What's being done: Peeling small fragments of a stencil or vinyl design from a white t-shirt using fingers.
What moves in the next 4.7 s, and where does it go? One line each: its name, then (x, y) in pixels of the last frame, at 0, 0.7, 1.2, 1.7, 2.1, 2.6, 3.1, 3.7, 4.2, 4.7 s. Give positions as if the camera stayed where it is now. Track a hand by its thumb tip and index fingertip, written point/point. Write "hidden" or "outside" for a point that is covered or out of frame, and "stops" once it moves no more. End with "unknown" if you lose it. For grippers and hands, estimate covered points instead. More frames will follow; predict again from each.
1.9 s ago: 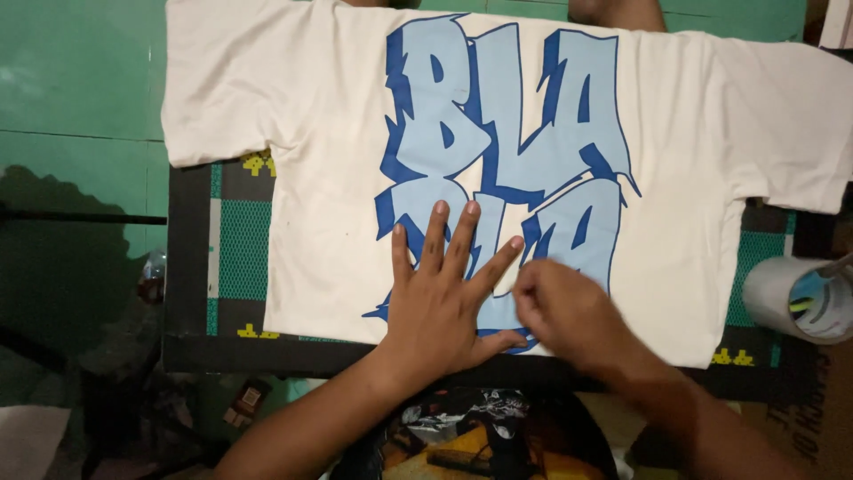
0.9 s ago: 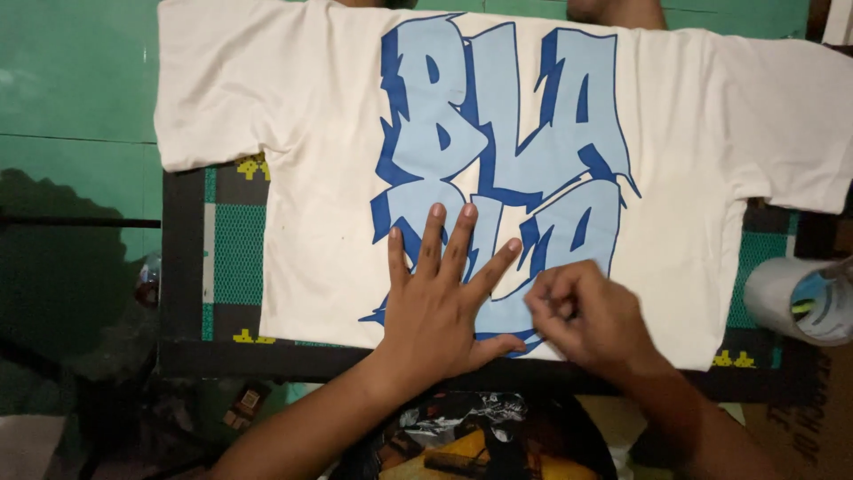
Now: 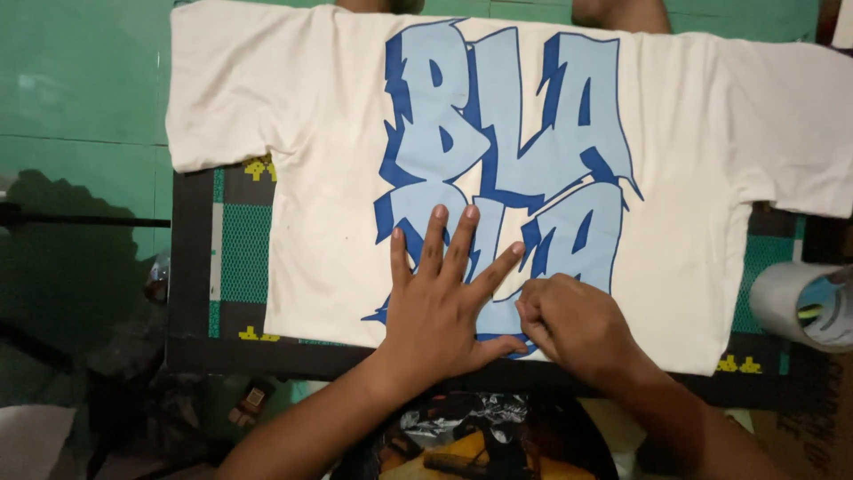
small piece of clear tape: hidden hidden (564, 310) (577, 290) (588, 274) (565, 281) (534, 288) hidden hidden (557, 291)
right hand: (524, 313)/(532, 315) (527, 308)/(533, 316) (556, 310)/(584, 309) (537, 312)/(540, 308) (600, 276)/(573, 265) (575, 279)/(556, 280) (547, 300)/(533, 287) (525, 316)/(518, 300) (520, 317)/(514, 298) (564, 301)/(558, 288)

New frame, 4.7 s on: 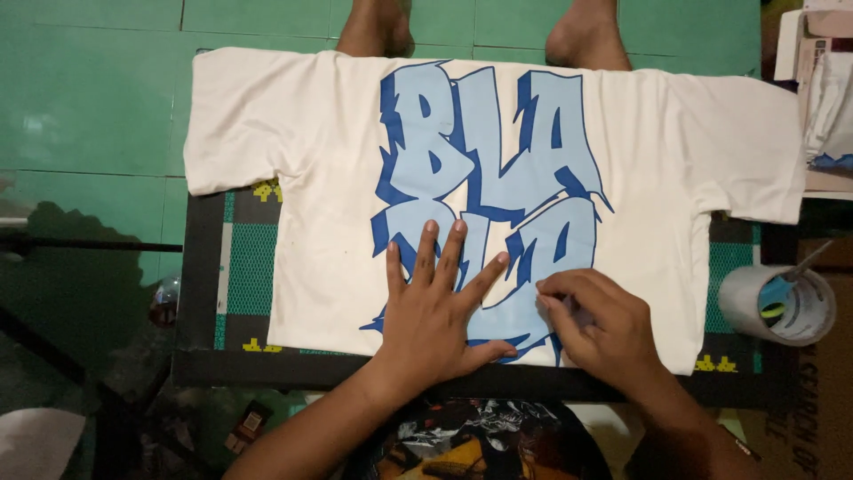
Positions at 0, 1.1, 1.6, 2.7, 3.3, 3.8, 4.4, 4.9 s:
small piece of clear tape: (542, 296) hidden hidden hidden hidden (544, 292) (546, 304) (549, 313)
right hand: (549, 306)/(543, 294) (525, 322)/(515, 313) (510, 305)/(509, 302) (525, 307)/(517, 292) (531, 300)/(516, 297) (556, 292)/(555, 280) (507, 328)/(508, 316) (561, 310)/(587, 292)

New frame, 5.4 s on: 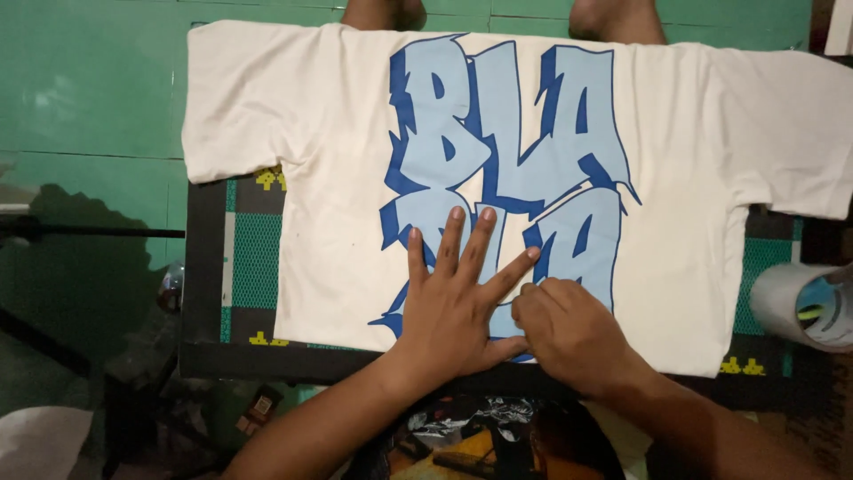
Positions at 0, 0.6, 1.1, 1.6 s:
right hand: (514, 318)/(515, 313) (510, 332)/(525, 323) (544, 306)/(540, 306) (540, 315)/(543, 307)

